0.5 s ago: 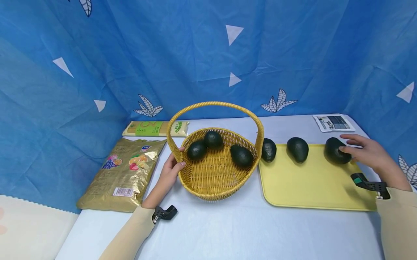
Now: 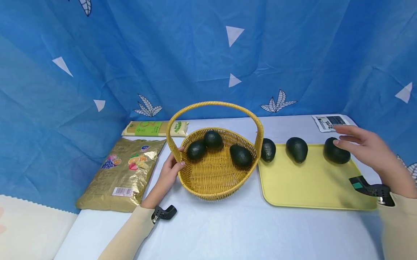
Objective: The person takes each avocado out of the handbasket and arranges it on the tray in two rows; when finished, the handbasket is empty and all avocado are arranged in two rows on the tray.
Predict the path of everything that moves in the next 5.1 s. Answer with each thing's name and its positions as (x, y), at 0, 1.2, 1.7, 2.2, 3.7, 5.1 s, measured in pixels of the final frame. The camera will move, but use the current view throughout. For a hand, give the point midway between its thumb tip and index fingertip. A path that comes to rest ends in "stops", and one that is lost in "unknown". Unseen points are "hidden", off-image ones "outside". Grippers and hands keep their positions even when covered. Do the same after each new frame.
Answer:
dark green avocado: (241, 156) (241, 156) (238, 156) (235, 160) (233, 160) (284, 171)
right hand: (336, 133) (228, 169) (228, 160) (228, 163) (227, 162) (282, 170)

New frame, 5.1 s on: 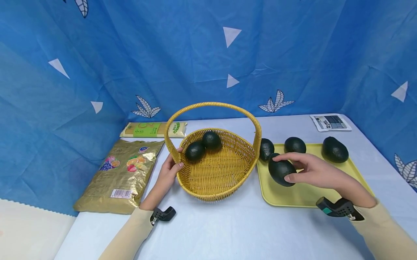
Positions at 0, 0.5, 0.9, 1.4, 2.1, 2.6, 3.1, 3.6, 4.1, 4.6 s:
dark green avocado: (282, 170) (279, 176) (276, 182) (275, 187) (274, 188) (273, 192) stops
right hand: (281, 170) (276, 175) (272, 181) (270, 186) (270, 181) (271, 174) (248, 165) (212, 155) (206, 148) (202, 149)

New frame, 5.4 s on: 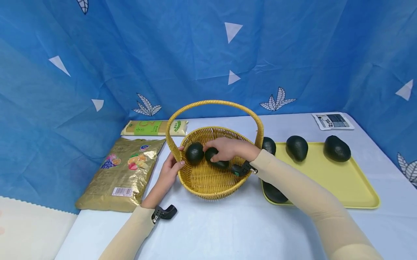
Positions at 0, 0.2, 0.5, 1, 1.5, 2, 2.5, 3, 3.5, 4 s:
dark green avocado: (216, 158) (216, 159) (215, 161) (217, 160) (214, 156) (212, 158) (219, 159) (237, 166) (263, 174) (296, 174)
right hand: (206, 157) (207, 160) (206, 164) (207, 162) (204, 156) (203, 156) (212, 158) (232, 164) (259, 170) (295, 168)

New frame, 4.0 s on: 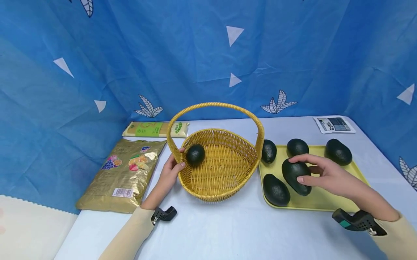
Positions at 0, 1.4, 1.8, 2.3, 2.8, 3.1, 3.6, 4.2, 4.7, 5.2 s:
dark green avocado: (296, 177) (308, 182) (307, 181) (306, 180) stops
right hand: (295, 171) (308, 178) (307, 176) (308, 176) (311, 172) (315, 165) (286, 162) (227, 165) (198, 147) (191, 149)

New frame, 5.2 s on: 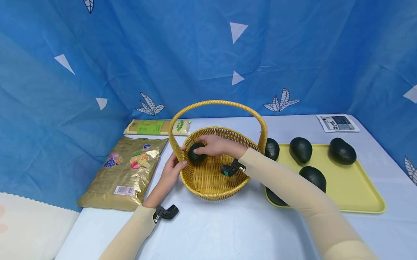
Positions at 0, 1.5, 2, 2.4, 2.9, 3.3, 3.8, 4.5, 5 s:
dark green avocado: (197, 153) (201, 157) (212, 158) (231, 165) (267, 170) (304, 167) (337, 169) (352, 183) (356, 187)
right hand: (193, 147) (195, 157) (206, 160) (228, 167) (268, 170) (308, 166) (337, 166) (350, 179) (357, 183)

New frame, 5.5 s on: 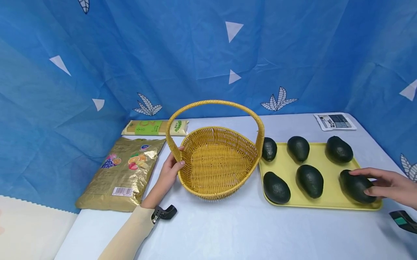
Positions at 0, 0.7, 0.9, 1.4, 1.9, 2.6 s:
right hand: (358, 182) (350, 187) (352, 189) (358, 178) (351, 176) (353, 179)

